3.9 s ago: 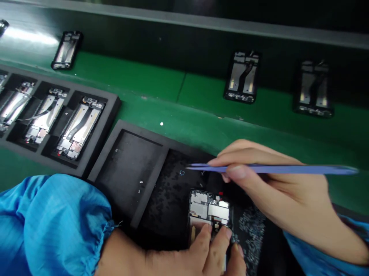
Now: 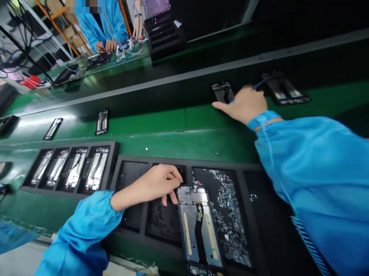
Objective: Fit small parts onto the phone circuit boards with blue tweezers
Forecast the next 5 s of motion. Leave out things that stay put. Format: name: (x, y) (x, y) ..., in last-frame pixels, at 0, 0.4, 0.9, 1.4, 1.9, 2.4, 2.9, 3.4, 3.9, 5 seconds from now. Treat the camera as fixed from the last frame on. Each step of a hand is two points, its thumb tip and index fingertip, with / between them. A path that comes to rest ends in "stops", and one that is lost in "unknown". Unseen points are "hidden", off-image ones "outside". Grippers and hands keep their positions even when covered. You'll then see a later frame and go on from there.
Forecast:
blue tweezers: (253, 89) (248, 137) (238, 253) (250, 202) (215, 177) (242, 163) (271, 197) (277, 232) (238, 203) (239, 226)
open phone with circuit board: (199, 228) (201, 237) (153, 156) (176, 104) (202, 115) stops
open phone with circuit board: (224, 95) (227, 92) (202, 234) (193, 251) (188, 226) (189, 225) (190, 222) (193, 223) (189, 226) (192, 227)
left hand: (178, 186)/(178, 185) (213, 255)/(186, 217) (163, 164)/(142, 126) (190, 103)/(184, 93) (188, 206)/(182, 187) (186, 188)/(185, 190) (185, 185)/(184, 190) (200, 222)/(199, 210) (210, 272)/(224, 263) (211, 267)/(224, 263)
right hand: (217, 96)/(242, 99) (222, 87)/(239, 100) (210, 259)/(224, 266) (235, 194)/(208, 184) (200, 176)/(205, 195) (221, 161)/(217, 172) (238, 191)/(229, 183) (253, 217)/(236, 211) (231, 202)/(212, 193) (259, 236)/(224, 216)

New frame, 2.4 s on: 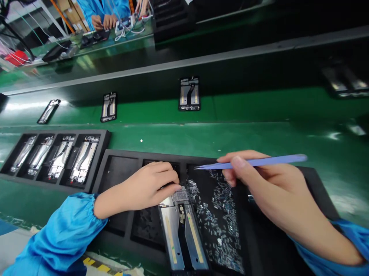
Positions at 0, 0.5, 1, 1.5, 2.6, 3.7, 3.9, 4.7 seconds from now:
blue tweezers: (251, 163) (286, 207) (285, 246) (241, 209) (237, 232) (223, 180) (220, 169) (189, 171)
open phone with circuit board: (182, 232) (183, 228) (186, 228) (180, 227) (184, 228) (189, 228) (188, 227) (190, 223)
left hand: (181, 188)/(179, 189) (180, 183)/(178, 188) (194, 227)/(194, 214) outside/(216, 272) outside/(216, 272) outside (198, 272)/(223, 263) (193, 260)/(218, 263)
right hand: (226, 159)/(218, 171) (242, 195)/(232, 185) (255, 224)/(237, 217) (232, 207)/(211, 195) (259, 245)/(220, 219) unknown

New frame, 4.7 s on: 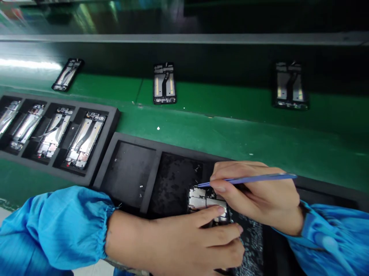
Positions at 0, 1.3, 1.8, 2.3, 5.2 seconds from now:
blue tweezers: (245, 180) (207, 167) (207, 167) (237, 157) (352, 136)
open phone with circuit board: (209, 230) (208, 227) (208, 228) hidden outside
left hand: outside (214, 272)/(224, 271) outside unknown
right hand: (207, 178)/(213, 187) (191, 169)/(184, 169) (190, 168)/(185, 169) (214, 165)/(207, 173) outside/(307, 128)

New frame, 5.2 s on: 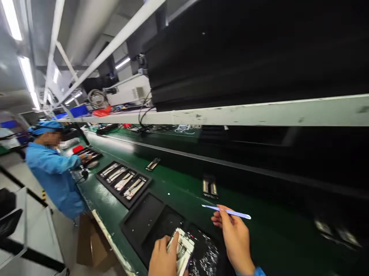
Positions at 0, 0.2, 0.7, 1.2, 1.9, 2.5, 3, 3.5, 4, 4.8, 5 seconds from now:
blue tweezers: (227, 211) (245, 216) (257, 219) (256, 219) (209, 230) (204, 225) (207, 226) (206, 223) (222, 240) (205, 259) (203, 253)
open phone with circuit board: (181, 253) (184, 205) (194, 172) stops
open phone with circuit board: (210, 186) (210, 186) (217, 184) (197, 213) (177, 248) (180, 249) (179, 249) (179, 249) (179, 242) (178, 253) (178, 255)
left hand: outside/(178, 237) (187, 216)/(182, 192) (215, 183)/(207, 176) (203, 224)/(191, 190) (185, 233)/(187, 224) (186, 233)/(187, 225) (186, 234)/(187, 224) (188, 233)/(187, 225) (190, 220)/(189, 223) (186, 264)/(193, 261) (187, 270)/(193, 263)
right hand: (224, 205)/(222, 207) (236, 207)/(233, 206) (245, 209)/(246, 208) (252, 209)/(244, 206) (202, 222)/(202, 232) (199, 215)/(200, 229) (202, 217)/(202, 230) (202, 215)/(202, 226) (212, 233)/(210, 236) (208, 257)/(200, 253) (204, 249)/(198, 249)

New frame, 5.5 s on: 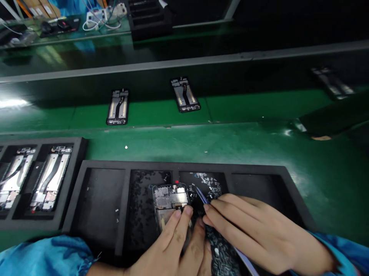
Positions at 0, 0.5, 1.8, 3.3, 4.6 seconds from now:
blue tweezers: (227, 232) (256, 233) (198, 178) (172, 187) (204, 177)
open phone with circuit board: (176, 228) (181, 232) (182, 229) (183, 226) (184, 229)
left hand: (204, 260)/(205, 240) (205, 260)/(211, 245) (204, 254)/(211, 234) (205, 252)/(215, 236) (160, 184)/(167, 190)
right hand: (224, 225)/(210, 218) (235, 217)/(220, 213) (182, 181)/(177, 186) (159, 189)/(151, 192) (185, 180)/(177, 185)

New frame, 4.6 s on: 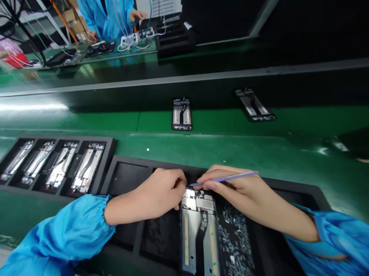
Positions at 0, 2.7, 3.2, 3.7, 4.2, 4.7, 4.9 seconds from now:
blue tweezers: (224, 179) hidden hidden hidden (195, 169) (189, 178) (188, 180)
open phone with circuit board: (199, 232) hidden hidden (166, 105) stops
open phone with circuit board: (182, 114) hidden hidden outside (202, 245) (196, 237) (194, 236)

